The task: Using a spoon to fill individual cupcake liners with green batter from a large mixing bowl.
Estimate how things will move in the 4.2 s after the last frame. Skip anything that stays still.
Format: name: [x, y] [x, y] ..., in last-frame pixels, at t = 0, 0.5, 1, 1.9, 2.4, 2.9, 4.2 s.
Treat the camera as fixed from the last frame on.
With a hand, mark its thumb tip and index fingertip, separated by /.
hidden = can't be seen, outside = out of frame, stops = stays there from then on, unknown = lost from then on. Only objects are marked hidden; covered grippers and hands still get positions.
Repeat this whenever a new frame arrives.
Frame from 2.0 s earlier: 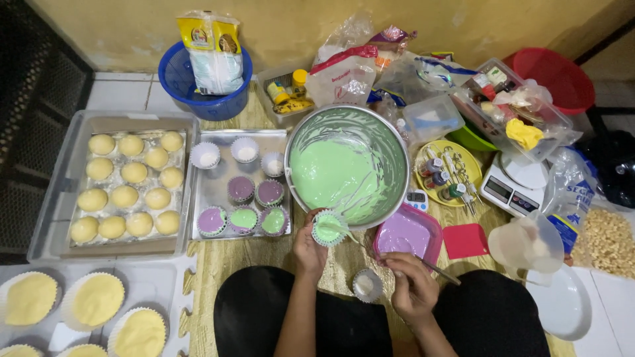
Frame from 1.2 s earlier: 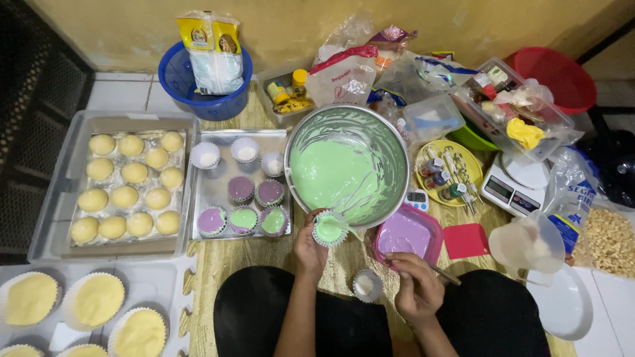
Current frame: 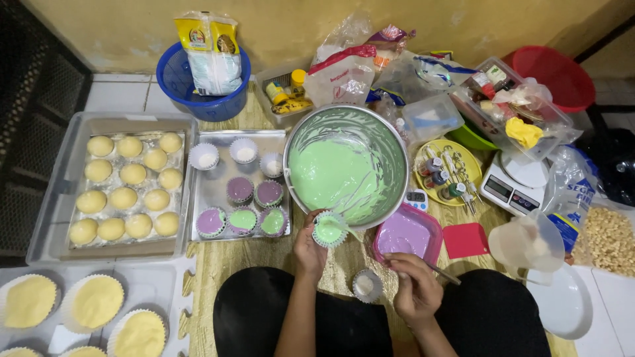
cupcake liner with layered batter: [329, 230] [330, 230] [330, 230] [327, 229] [339, 253] [387, 283] [388, 284]
metal spoon with green batter: [361, 243] [389, 223] [376, 225] stops
metal spoon with purple batter: [430, 265] [430, 265] [430, 265] [430, 265] [448, 271] [439, 263] [440, 250]
left hand: [313, 227]/[323, 208] [318, 229]/[323, 208] [322, 229]/[323, 208] [315, 226]/[320, 209] [325, 250]/[330, 233] [376, 275]/[384, 262] [380, 277]/[384, 256]
right hand: [398, 268]/[394, 264] [425, 245]/[424, 234] [386, 235]/[385, 222] [412, 250]/[410, 241] [449, 262]/[448, 254] [439, 267]/[438, 255] [441, 253]/[436, 246]

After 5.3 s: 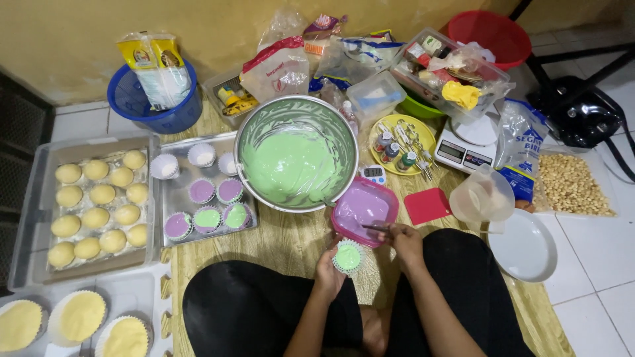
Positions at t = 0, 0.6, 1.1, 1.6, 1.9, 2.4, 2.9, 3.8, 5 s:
cupcake liner with layered batter: [347, 257] [351, 257] [344, 253] [327, 239] [322, 234] [321, 234] [322, 236] stops
metal spoon with purple batter: [377, 228] [372, 217] [370, 219] [360, 227] [349, 243] [351, 242] [353, 239] [355, 241] [371, 226]
left hand: [335, 250]/[344, 233] [339, 250]/[347, 233] [333, 247]/[337, 227] [313, 242]/[313, 216] [307, 242]/[308, 214] [304, 239]/[309, 213] [307, 238]/[311, 214] [310, 239]/[314, 216] [311, 240]/[316, 216]
right hand: [395, 226]/[388, 227] [387, 222]/[383, 217] [399, 221]/[391, 220] [402, 240]/[394, 237] [382, 261]/[377, 256] [387, 260]/[384, 255] [390, 260]/[385, 256] [390, 262]/[386, 258] [419, 249]/[411, 245]

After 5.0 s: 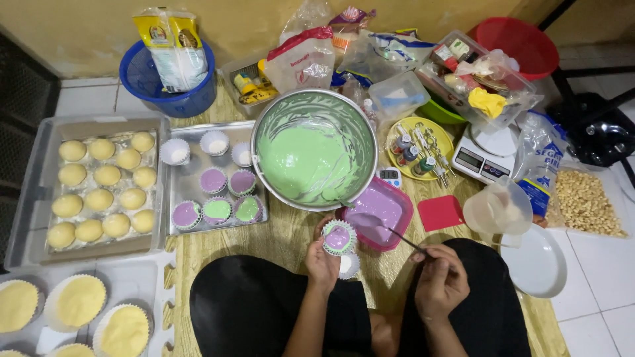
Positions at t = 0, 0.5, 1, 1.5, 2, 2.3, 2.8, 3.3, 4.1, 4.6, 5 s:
metal spoon with purple batter: [391, 231] [394, 219] [405, 219] [392, 231] [392, 225] [391, 231] [392, 230] [393, 227] [380, 231] stops
left hand: [324, 240]/[330, 215] [320, 239]/[325, 215] [317, 237]/[319, 216] [315, 235]/[314, 214] [315, 238]/[315, 222] [316, 234]/[316, 215] [318, 237]/[322, 216] [317, 237]/[319, 213] [322, 237]/[333, 214] stops
right hand: [440, 258]/[432, 253] [417, 234]/[411, 226] [424, 229]/[417, 224] [402, 233]/[398, 234] [418, 229]/[411, 225] [403, 231]/[400, 229] [421, 229]/[412, 228] [438, 230]/[426, 229] [425, 240]/[417, 239] [427, 241]/[420, 241] [429, 241]/[421, 242]

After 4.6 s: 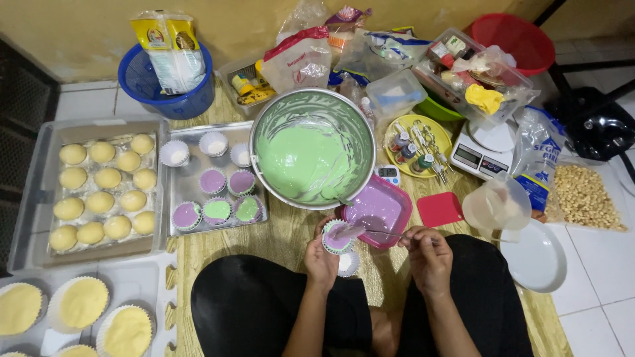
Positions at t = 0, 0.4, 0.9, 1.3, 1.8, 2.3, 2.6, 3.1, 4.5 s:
cupcake liner with layered batter: [337, 237] [337, 237] [338, 238] [340, 240] [339, 239] [331, 240] [321, 239] [318, 239] [313, 233]
metal spoon with purple batter: [379, 232] [379, 234] [378, 236] [395, 223] [398, 220] [395, 231] stops
left hand: [322, 236]/[330, 214] [321, 235]/[332, 214] [323, 236]/[333, 214] [324, 236]/[334, 215] [325, 236]/[333, 216] [318, 238]/[326, 215] [306, 239]/[317, 214] [304, 238]/[313, 216] [300, 232]/[296, 213]
right hand: [425, 238]/[418, 239] [427, 239]/[420, 240] [426, 240]/[419, 242] [442, 232]/[429, 230] [423, 228]/[417, 225] [398, 241]/[402, 232] [401, 238]/[402, 229] [335, 265]/[345, 226] [342, 206]/[344, 206]

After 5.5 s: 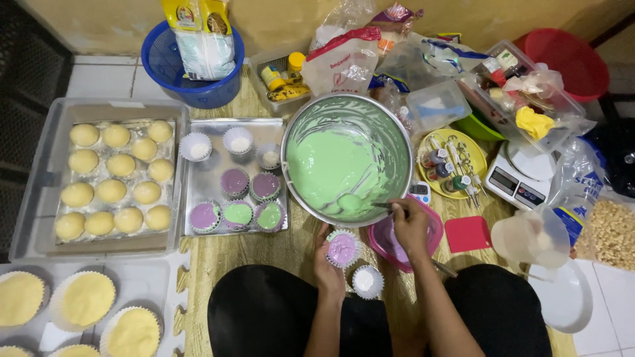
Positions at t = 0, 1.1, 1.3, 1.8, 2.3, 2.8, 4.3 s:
metal spoon with green batter: [378, 205] [376, 267] [375, 270] [374, 269] [375, 270] [374, 271] [382, 258]
right hand: [395, 207]/[390, 202] [416, 297]/[409, 292] [412, 299]/[405, 295] [411, 304]/[406, 301] [415, 307]/[408, 303] [411, 304]/[403, 299] [426, 288]/[420, 282]

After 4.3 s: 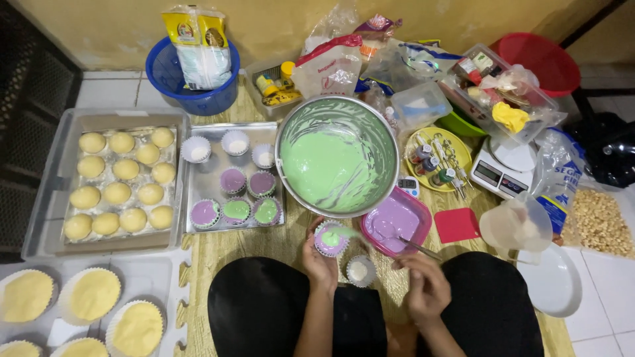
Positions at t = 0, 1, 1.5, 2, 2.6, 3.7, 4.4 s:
cupcake liner with layered batter: [330, 238] [342, 242] [351, 247] [299, 236] [204, 176] [194, 187] [194, 187]
metal spoon with green batter: [371, 245] [368, 203] stops
empty white cupcake liner: [195, 150] [195, 150] [195, 150] [195, 150] [195, 150] [195, 150] [263, 217]
left hand: [315, 236]/[322, 217] [319, 234]/[333, 216] [302, 230]/[297, 219] [217, 221]/[209, 210] [149, 199]/[142, 192] [170, 191]/[172, 181] [192, 195]/[190, 182]
right hand: [411, 268]/[405, 263] [351, 275]/[358, 222] [343, 267]/[355, 225] [297, 254]/[297, 217] [200, 197]/[199, 157] [197, 136]/[206, 138] [268, 202]/[269, 202]

